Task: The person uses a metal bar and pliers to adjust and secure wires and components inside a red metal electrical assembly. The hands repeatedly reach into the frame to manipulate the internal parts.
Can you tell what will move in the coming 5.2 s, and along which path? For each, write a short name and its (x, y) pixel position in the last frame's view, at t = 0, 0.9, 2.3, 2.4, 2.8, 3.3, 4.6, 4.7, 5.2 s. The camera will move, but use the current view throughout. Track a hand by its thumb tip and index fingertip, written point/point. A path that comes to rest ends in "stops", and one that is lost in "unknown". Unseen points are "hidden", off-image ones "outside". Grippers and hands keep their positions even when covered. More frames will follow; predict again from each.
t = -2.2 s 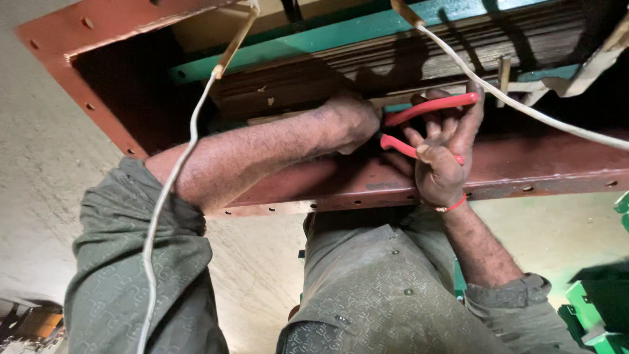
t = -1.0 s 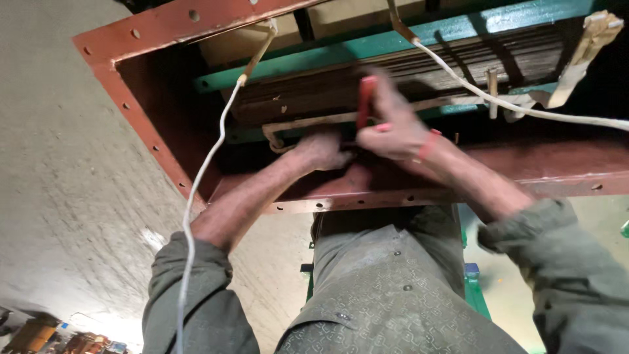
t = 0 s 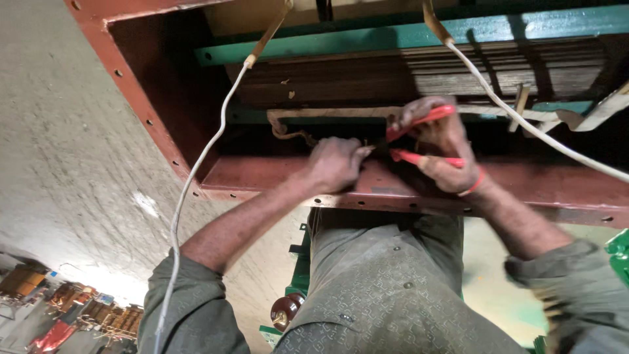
red-handled pliers: (411, 142) (500, 191) outside outside outside stops
short paper-wrapped lead wire: (371, 148) (384, 134) hidden hidden hidden hidden hidden hidden hidden
left hand: (363, 151)/(356, 161) (374, 128)/(363, 129) (368, 166)/(367, 163) (375, 163)/(369, 163) (383, 168)/(382, 165) (384, 164)/(380, 153) (378, 170)/(375, 149) (372, 164)/(373, 145) (373, 173)/(370, 164)
right hand: (421, 159)/(418, 109) (512, 234)/(601, 163) outside outside (409, 171)/(428, 161) (384, 114)/(390, 125) (379, 123)/(378, 128) (378, 122)/(377, 126) (367, 120)/(369, 127)

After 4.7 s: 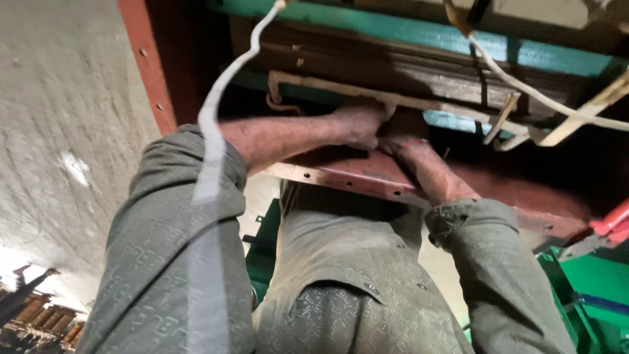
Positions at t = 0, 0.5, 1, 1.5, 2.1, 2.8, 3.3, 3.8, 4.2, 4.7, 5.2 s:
red-handled pliers: (609, 228) (609, 228) (609, 228) (609, 228) (609, 228) (609, 228) (604, 194) (565, 255) (475, 184) (479, 134) (452, 105)
short paper-wrapped lead wire: hidden hidden hidden hidden hidden (380, 129) (397, 121) (398, 125) (409, 135) (405, 122) (404, 119)
left hand: (373, 148)/(377, 132) (366, 162)/(363, 154) (394, 147)/(395, 141) (388, 154)/(387, 150) (379, 152)/(375, 146) (397, 118)/(388, 114) (391, 119)/(382, 112) (395, 124)/(383, 125) (408, 132)/(402, 124) (406, 124)/(381, 121) (394, 126)/(382, 126)
right hand: (384, 114)/(380, 121) (379, 108)/(376, 117) (382, 122)/(382, 129) (384, 128)/(385, 135) (385, 133)/(390, 138) (414, 159)/(426, 141) (603, 176)/outside (609, 206)/outside (487, 191)/(545, 173) (494, 157)/(567, 112) (469, 112)/(504, 49)

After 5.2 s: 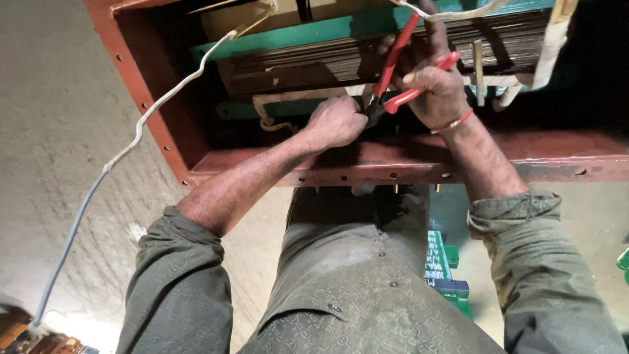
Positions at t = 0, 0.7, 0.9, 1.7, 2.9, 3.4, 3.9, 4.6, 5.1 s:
red-handled pliers: (401, 79) (389, 74) (386, 65) (431, 28) (383, 34) (396, 78) (396, 118) (368, 82) (357, 78)
short paper-wrapped lead wire: (362, 108) (364, 124) (366, 120) (372, 105) (363, 103) (368, 122) (363, 120) (367, 106) hidden
left hand: (359, 118)/(352, 121) (354, 140)/(349, 136) (359, 145)/(353, 135) (361, 121)/(353, 120) (357, 125)/(352, 125) (352, 146)/(349, 137) (352, 143)/(345, 134) (363, 147)/(359, 148) (366, 138)/(362, 136)
right hand: (416, 79)/(427, 5) (396, 86)/(385, 55) (391, 82)/(376, 52) (448, 84)/outside (395, 69)/(372, 34) (411, 98)/(397, 67) (403, 141)/(410, 115) (384, 116)/(388, 90) (358, 112)/(354, 82)

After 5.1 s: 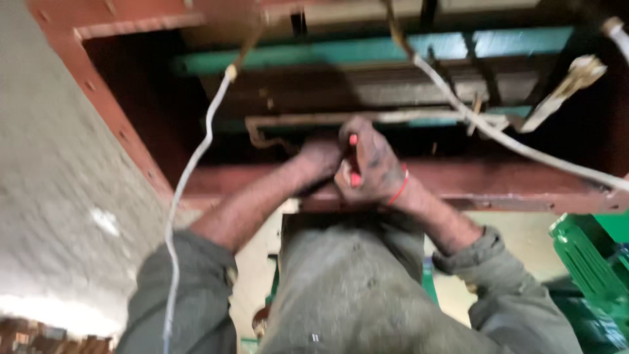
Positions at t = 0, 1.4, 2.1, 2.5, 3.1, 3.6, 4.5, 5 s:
red-handled pliers: (354, 160) (352, 183) (318, 161) (357, 174) (373, 153) (378, 126) (356, 114) (383, 161)
short paper-wrapped lead wire: hidden hidden hidden (332, 167) (338, 159) (338, 153) (330, 140) (352, 152)
left hand: (351, 170)/(346, 165) (361, 166)/(358, 143) (362, 163)/(354, 159) (317, 151)/(306, 159) (337, 154)/(334, 161) (325, 149)/(325, 160) (337, 164)/(334, 173) (359, 172)/(352, 187)
right hand: (349, 171)/(347, 146) (355, 188)/(363, 158) (317, 165)/(323, 147) (348, 178)/(356, 155) (383, 155)/(398, 122) (387, 151)/(432, 88) (366, 132)/(374, 93) (387, 188)/(406, 172)

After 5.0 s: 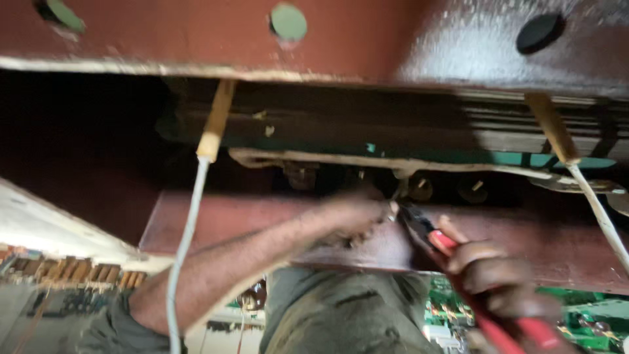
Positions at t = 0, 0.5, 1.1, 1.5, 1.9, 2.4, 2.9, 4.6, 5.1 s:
red-handled pliers: (462, 267) (491, 298) (485, 287) (455, 299) (508, 315) (538, 338) (451, 321) outside outside
short paper-wrapped lead wire: (398, 197) (402, 211) (410, 213) (414, 203) (413, 221) (426, 228) (416, 218) (428, 222) (455, 212)
left hand: (397, 206)/(385, 221) (391, 206)/(382, 219) (393, 232)/(396, 206) (385, 234)/(403, 214) (387, 227)/(400, 209) (392, 241)/(403, 224) (396, 241)/(391, 229) (411, 215)/(423, 219) (437, 217)/(443, 215)
right hand: (472, 335)/(502, 307) (481, 340)/(503, 288) (503, 318)/(511, 285) (440, 352)/(485, 347) (500, 337)/(566, 255) outside/(576, 240) outside (619, 310)/outside unknown

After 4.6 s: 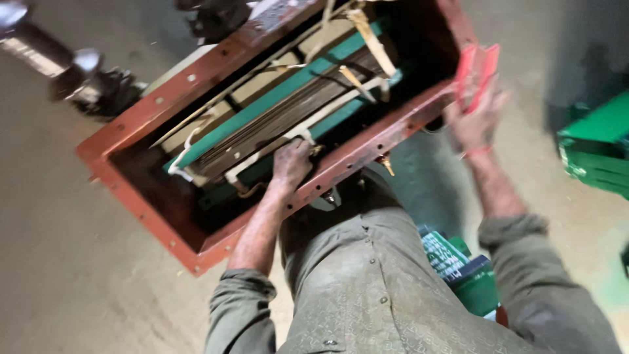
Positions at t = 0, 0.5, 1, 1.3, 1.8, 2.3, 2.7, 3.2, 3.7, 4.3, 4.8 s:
red-handled pliers: (474, 88) (479, 73) (484, 57) (484, 57) (484, 57) (484, 57) (484, 57) hidden hidden hidden hidden
flat metal bar: hidden hidden hidden hidden (402, 125) (408, 174) (357, 130) (340, 124) (340, 117) (344, 121) (345, 108)
short paper-wrapped lead wire: (316, 149) (324, 136) (308, 136) (327, 130) (328, 119) (321, 127) (319, 141) (306, 140) stops
left hand: (305, 153)/(308, 148) (324, 147)/(323, 142) (301, 145)/(302, 139) (314, 135)/(321, 128) (314, 125)/(319, 113) (311, 128)/(312, 121) (303, 138)/(318, 141) (302, 145)/(315, 145) (290, 137)/(317, 141) (284, 132)/(309, 136) (281, 131)/(306, 136)

